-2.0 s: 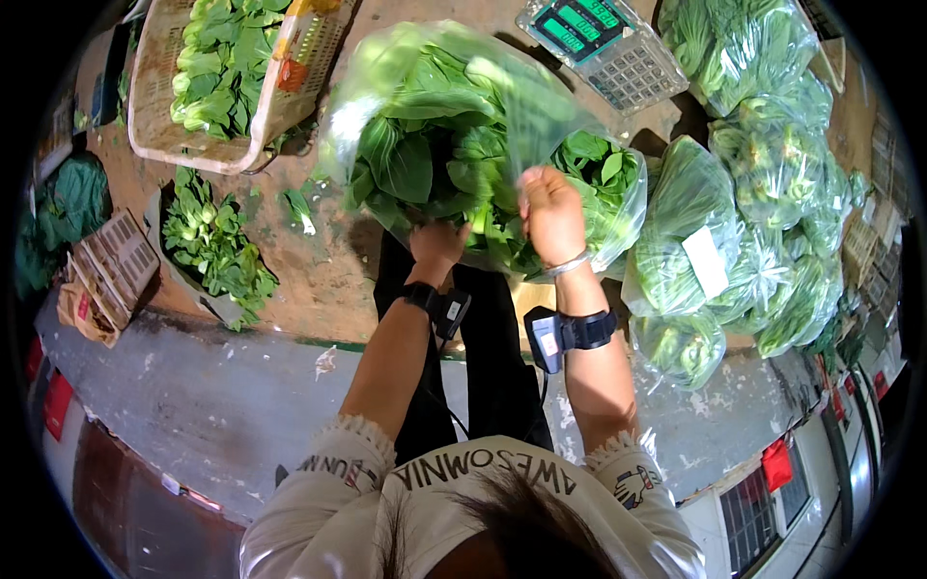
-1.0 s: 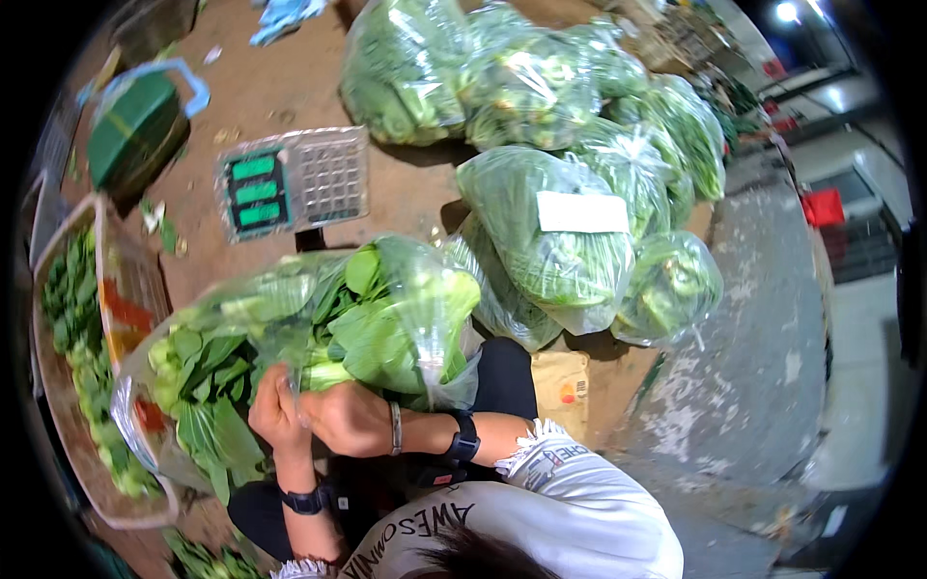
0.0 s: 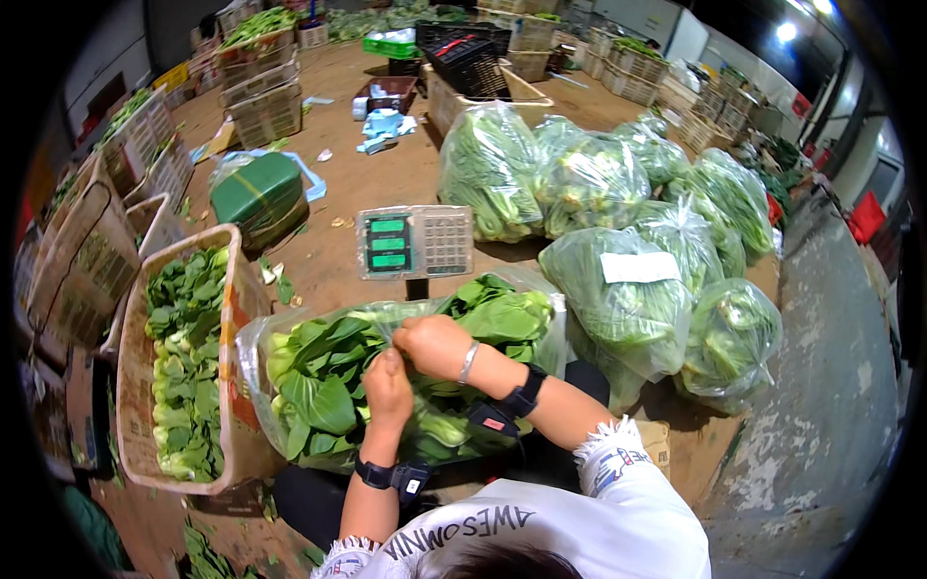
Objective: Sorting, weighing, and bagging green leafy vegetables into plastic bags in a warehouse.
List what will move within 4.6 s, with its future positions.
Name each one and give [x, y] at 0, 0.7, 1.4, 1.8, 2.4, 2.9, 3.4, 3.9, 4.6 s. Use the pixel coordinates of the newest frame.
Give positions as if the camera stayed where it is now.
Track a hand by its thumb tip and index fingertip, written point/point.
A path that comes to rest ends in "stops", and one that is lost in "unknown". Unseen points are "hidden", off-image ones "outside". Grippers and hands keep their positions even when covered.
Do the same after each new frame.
left hand: [392, 349]/[401, 358] [377, 355]/[364, 331] [390, 364]/[391, 361] [377, 359]/[376, 354] [376, 365]/[368, 376] [390, 381]/[382, 388] [356, 356]/[366, 366] [372, 365]/[372, 360] [378, 357]/[371, 359]
right hand: [407, 351]/[406, 344] [384, 347]/[384, 345] [388, 342]/[389, 340] [377, 353]/[382, 353] [371, 366]/[366, 353] [378, 342]/[382, 340] [374, 343]/[376, 342] [383, 362]/[383, 352] [378, 369]/[379, 361]

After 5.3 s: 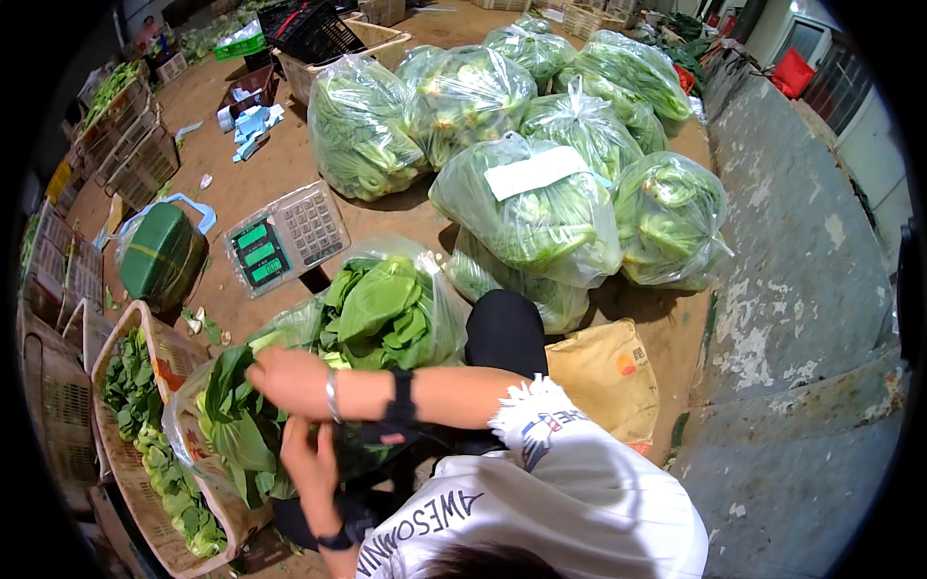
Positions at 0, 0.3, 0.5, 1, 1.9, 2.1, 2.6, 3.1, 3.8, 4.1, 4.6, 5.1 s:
clear plastic bag of bok choy: [313, 372] [314, 378] [319, 381] [309, 388] [298, 395] [291, 409] [308, 395] [310, 393] [308, 397] [318, 384] [307, 386] [296, 372]
left hand: [316, 429]/[301, 418] [228, 445]/[190, 440] [221, 440]/[209, 431] [265, 335]/[284, 340] [251, 395]/[239, 378] [238, 373]/[232, 369] [299, 378]/[282, 382] [282, 372]/[273, 365] [290, 386]/[286, 376] [285, 402]/[286, 396] [281, 418]/[283, 413] [290, 424]/[286, 421]
right hand: [280, 389]/[267, 375] [397, 322]/[434, 264] [403, 317]/[414, 311] [290, 374]/[294, 372] [431, 298]/[422, 299] [296, 317]/[293, 324] [289, 393]/[264, 341] [277, 381]/[268, 378] [304, 429]/[301, 405] [324, 436]/[308, 406] [332, 449]/[319, 432] [308, 442]/[292, 417]

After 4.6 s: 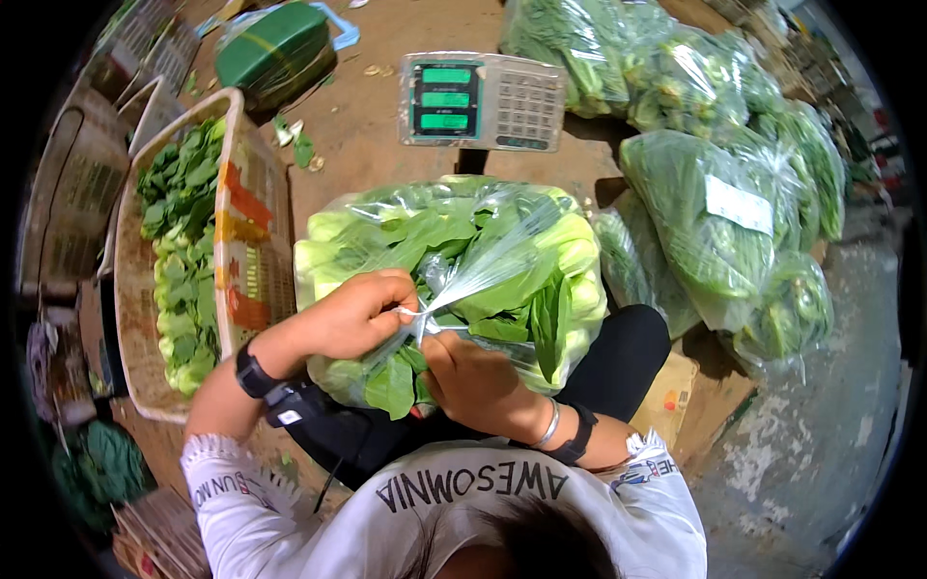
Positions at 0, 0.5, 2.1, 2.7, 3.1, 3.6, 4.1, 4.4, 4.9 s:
clear plastic bag of bok choy: [449, 287] [457, 270] [447, 262] [461, 271] [460, 274] [420, 297] [433, 290] stops
left hand: [397, 313]/[402, 306] [417, 331]/[409, 324] [436, 295]/[408, 304] [429, 285]/[412, 295] [403, 336]/[416, 305] [209, 314]/[204, 314] [406, 278]/[397, 264] [450, 293]/[423, 285] [424, 289]/[416, 264]
right hand: [439, 370]/[436, 346] [430, 364]/[426, 325] [460, 302]/[457, 284] [420, 311]/[424, 273] [442, 319]/[435, 313] [469, 307]/[465, 283] [421, 281]/[417, 247] [421, 293]/[429, 207] [444, 304]/[460, 300]

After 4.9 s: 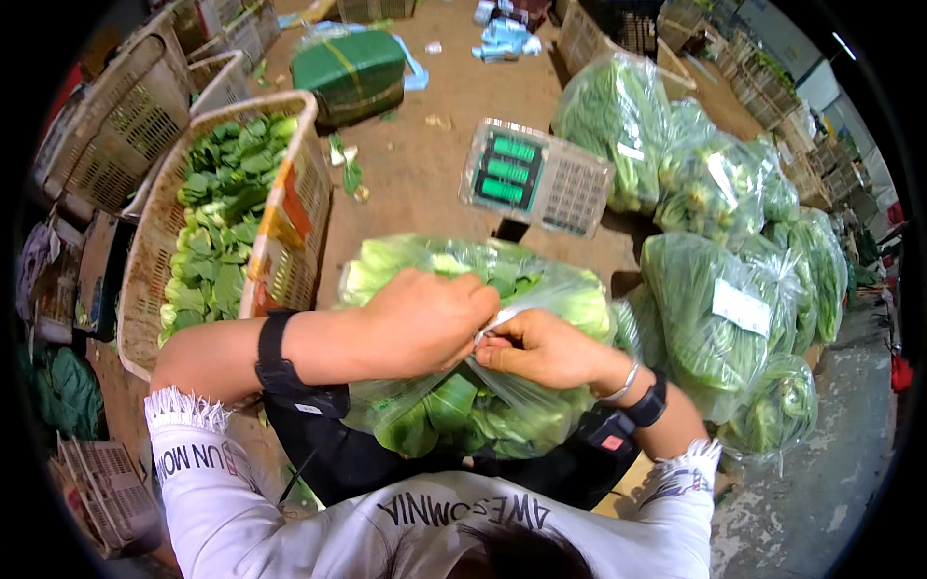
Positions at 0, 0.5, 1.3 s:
clear plastic bag of bok choy: [472, 342] [477, 324] [492, 328]
left hand: [467, 338]/[468, 315] [430, 311]/[435, 297] [489, 318]/[467, 331]
right hand: [483, 354]/[495, 355] [472, 416]/[488, 392] [507, 365]/[486, 340]

